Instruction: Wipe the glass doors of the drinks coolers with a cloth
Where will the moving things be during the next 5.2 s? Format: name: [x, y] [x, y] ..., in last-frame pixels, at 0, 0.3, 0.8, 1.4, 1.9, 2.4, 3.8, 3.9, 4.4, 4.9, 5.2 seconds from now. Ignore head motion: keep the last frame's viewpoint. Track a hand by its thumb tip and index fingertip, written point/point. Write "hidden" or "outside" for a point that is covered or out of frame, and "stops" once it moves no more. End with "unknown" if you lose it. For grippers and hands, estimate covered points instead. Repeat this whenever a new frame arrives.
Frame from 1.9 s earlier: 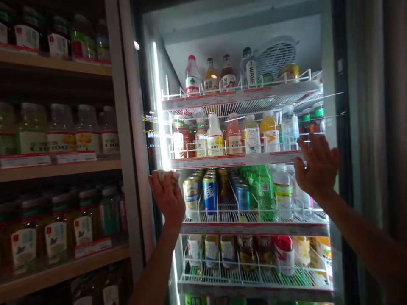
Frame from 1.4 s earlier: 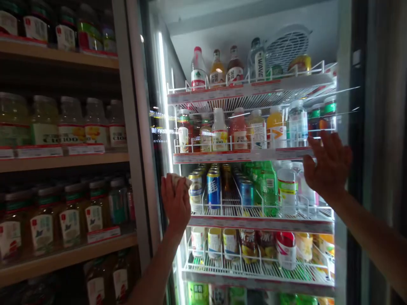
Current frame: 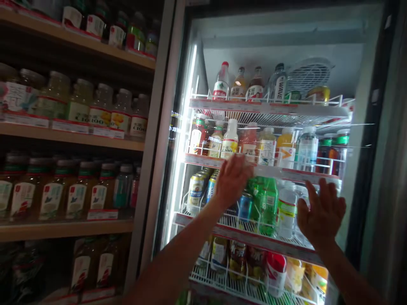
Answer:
small pale cloth: [245, 165] [252, 183] [233, 193] [224, 209] [236, 195] [253, 157] [202, 106] [210, 109] [200, 114] [197, 123] [240, 153]
left hand: [244, 178]/[251, 169] [251, 195]/[259, 187] [232, 205]/[241, 196] [222, 218]/[231, 211] [232, 206]/[242, 200] [251, 170]/[260, 161] [216, 115]/[218, 104] [219, 119]/[221, 107] [211, 124]/[213, 110] [211, 136]/[214, 123] [237, 164]/[245, 155]
right hand: [299, 200]/[308, 182] [300, 201]/[309, 183] [300, 202]/[311, 184] [302, 203]/[311, 185] [301, 203]/[312, 185] [300, 202]/[310, 185] [304, 167]/[314, 149] [305, 167]/[314, 150] [308, 170]/[316, 153] [310, 172]/[317, 155] [311, 172]/[317, 155]

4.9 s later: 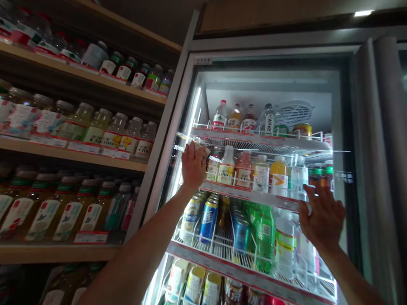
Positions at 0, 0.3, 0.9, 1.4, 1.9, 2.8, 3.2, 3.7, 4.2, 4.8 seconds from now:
small pale cloth: [197, 151] [235, 179] [228, 176] [223, 184] [230, 187] [199, 173] [219, 171] [227, 173] [274, 176] [339, 180]
left hand: [209, 162]/[212, 151] [232, 190]/[240, 181] [229, 188]/[237, 179] [222, 195]/[231, 186] [226, 197]/[234, 189] [205, 186]/[209, 174] [226, 185]/[231, 171] [227, 192]/[217, 165] [216, 187]/[211, 167] [214, 187]/[211, 167]
right hand: [301, 202]/[305, 185] [302, 202]/[306, 185] [302, 202]/[306, 186] [302, 203]/[306, 185] [303, 203]/[306, 186] [304, 204]/[307, 187] [303, 204]/[307, 188] [227, 184]/[224, 171] unknown

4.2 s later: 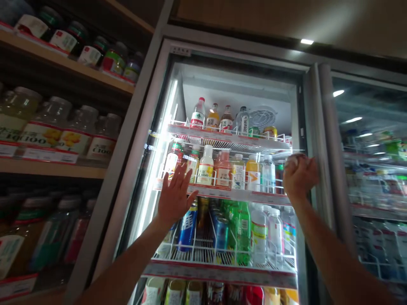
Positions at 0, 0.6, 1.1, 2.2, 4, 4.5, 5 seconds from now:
small pale cloth: [252, 174] [299, 174] [308, 191] [305, 208] [241, 238] [254, 239] hidden
left hand: [197, 190]/[192, 169] [196, 190]/[192, 169] [196, 191]/[191, 169] [194, 192]/[191, 172] [196, 215]/[191, 193] stops

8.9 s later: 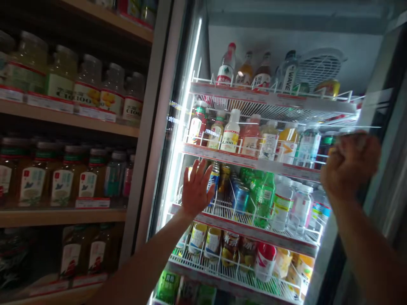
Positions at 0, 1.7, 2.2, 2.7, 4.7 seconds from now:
small pale cloth: [348, 144] [315, 148] [315, 147] [299, 136] hidden
right hand: [323, 151]/[329, 139] [304, 161]/[303, 147] [302, 162]/[301, 147] [290, 156]/[292, 138] unknown

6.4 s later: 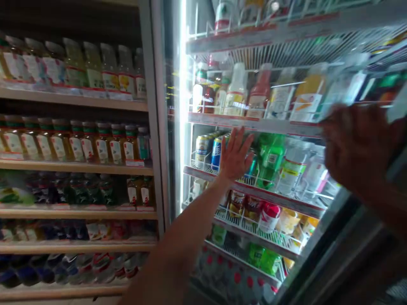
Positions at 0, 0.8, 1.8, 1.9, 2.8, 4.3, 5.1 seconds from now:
small pale cloth: hidden [288, 184] [263, 178] [308, 149] [291, 201] [262, 148] [316, 136]
left hand: [252, 152]/[252, 135] [247, 157]/[252, 139] [238, 176]/[246, 163] [236, 176]/[245, 164] [238, 178]/[245, 165] [221, 147]/[222, 130] [221, 147]/[222, 131]

